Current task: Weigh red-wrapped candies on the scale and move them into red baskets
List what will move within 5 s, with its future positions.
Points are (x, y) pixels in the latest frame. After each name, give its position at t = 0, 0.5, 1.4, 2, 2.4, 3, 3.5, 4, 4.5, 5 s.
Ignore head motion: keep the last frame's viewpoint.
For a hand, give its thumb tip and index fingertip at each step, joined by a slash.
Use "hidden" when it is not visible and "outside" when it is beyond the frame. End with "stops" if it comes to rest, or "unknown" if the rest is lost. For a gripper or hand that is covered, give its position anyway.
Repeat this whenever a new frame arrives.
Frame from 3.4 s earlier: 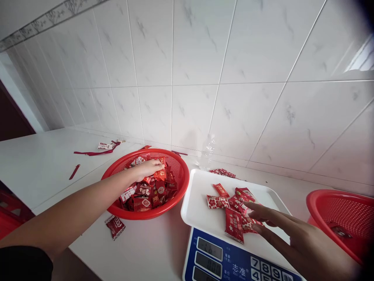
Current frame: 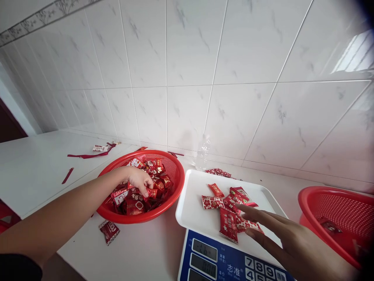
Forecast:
left hand: (147, 199)/(149, 194) (158, 182)/(152, 187) unknown

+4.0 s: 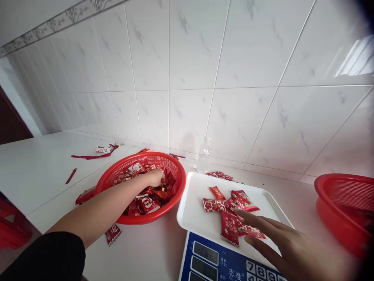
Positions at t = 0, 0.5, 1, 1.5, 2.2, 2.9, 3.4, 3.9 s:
handful of red candy packets: (234, 227) (234, 227) (234, 227) (234, 227) (234, 227) (249, 230) (358, 247) outside
bunch of small red patterned candies: (226, 201) (226, 201) (226, 201) (226, 201) (226, 201) (226, 201) (226, 201) (209, 196)
left hand: (167, 185)/(163, 185) (161, 163)/(162, 165) (158, 182)/(162, 171) (164, 177)/(162, 176) (177, 175)/(180, 166) (177, 239)/(185, 243) unknown
right hand: (248, 231)/(232, 208) (248, 233)/(232, 211) (249, 234)/(233, 207) (248, 234)/(233, 208) (239, 231)/(227, 203) (234, 211)/(229, 212) (334, 213)/(336, 206) (199, 207)/(202, 189)

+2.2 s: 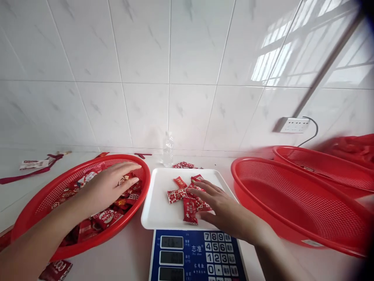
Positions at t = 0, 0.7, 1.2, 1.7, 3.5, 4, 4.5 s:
handful of red candy packets: (192, 209) (203, 209) (262, 195) (291, 213) stops
bunch of small red patterned candies: (185, 190) (185, 190) (185, 190) (170, 190) hidden hidden (272, 204)
left hand: (136, 178)/(140, 167) (138, 248)/(147, 248) unknown
right hand: (197, 213)/(186, 191) (192, 197)/(190, 198) (251, 177)/(252, 171) (163, 203)/(167, 184) unknown

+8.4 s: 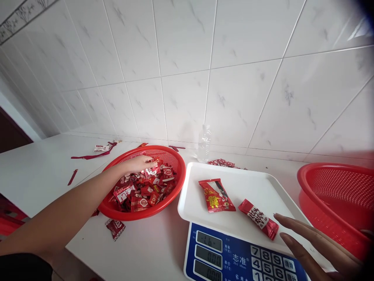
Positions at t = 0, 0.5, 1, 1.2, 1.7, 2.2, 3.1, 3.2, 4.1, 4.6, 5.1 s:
red and yellow snack packet: (216, 195) (216, 195) (216, 195) (216, 195) (216, 195) (216, 195) (216, 195) (216, 195) (216, 195) (216, 195) (205, 190)
few red and dark red candy packets: hidden (163, 163) (230, 170) (241, 196) (235, 205) (244, 199) (238, 197) (238, 197) (238, 197) (238, 197) (213, 195)
left hand: (159, 165)/(156, 168) (168, 157)/(171, 157) (240, 177)/(246, 177) (244, 189)/(251, 186) (243, 227)/(234, 185) (266, 238)/(259, 197) (194, 237)/(199, 215) (193, 234)/(198, 212) (190, 218)/(197, 204) (195, 225)/(201, 212) (180, 273)/(190, 256)

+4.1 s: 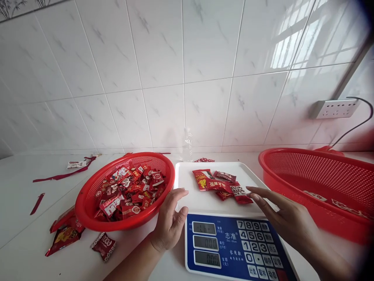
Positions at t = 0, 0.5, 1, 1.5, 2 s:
red and yellow snack packet: (203, 179) (203, 179) (201, 180) (159, 182) hidden
few red and dark red candy packets: (221, 185) (221, 185) (201, 183) (152, 179) (152, 175)
left hand: (185, 207)/(189, 192) (190, 210)/(194, 198) (183, 256)/(190, 238) (165, 229)/(178, 229) (164, 230)/(176, 230)
right hand: (251, 195)/(246, 190) (253, 199)/(247, 193) (183, 183)/(176, 180) (157, 191)/(151, 190) (157, 199)/(150, 187)

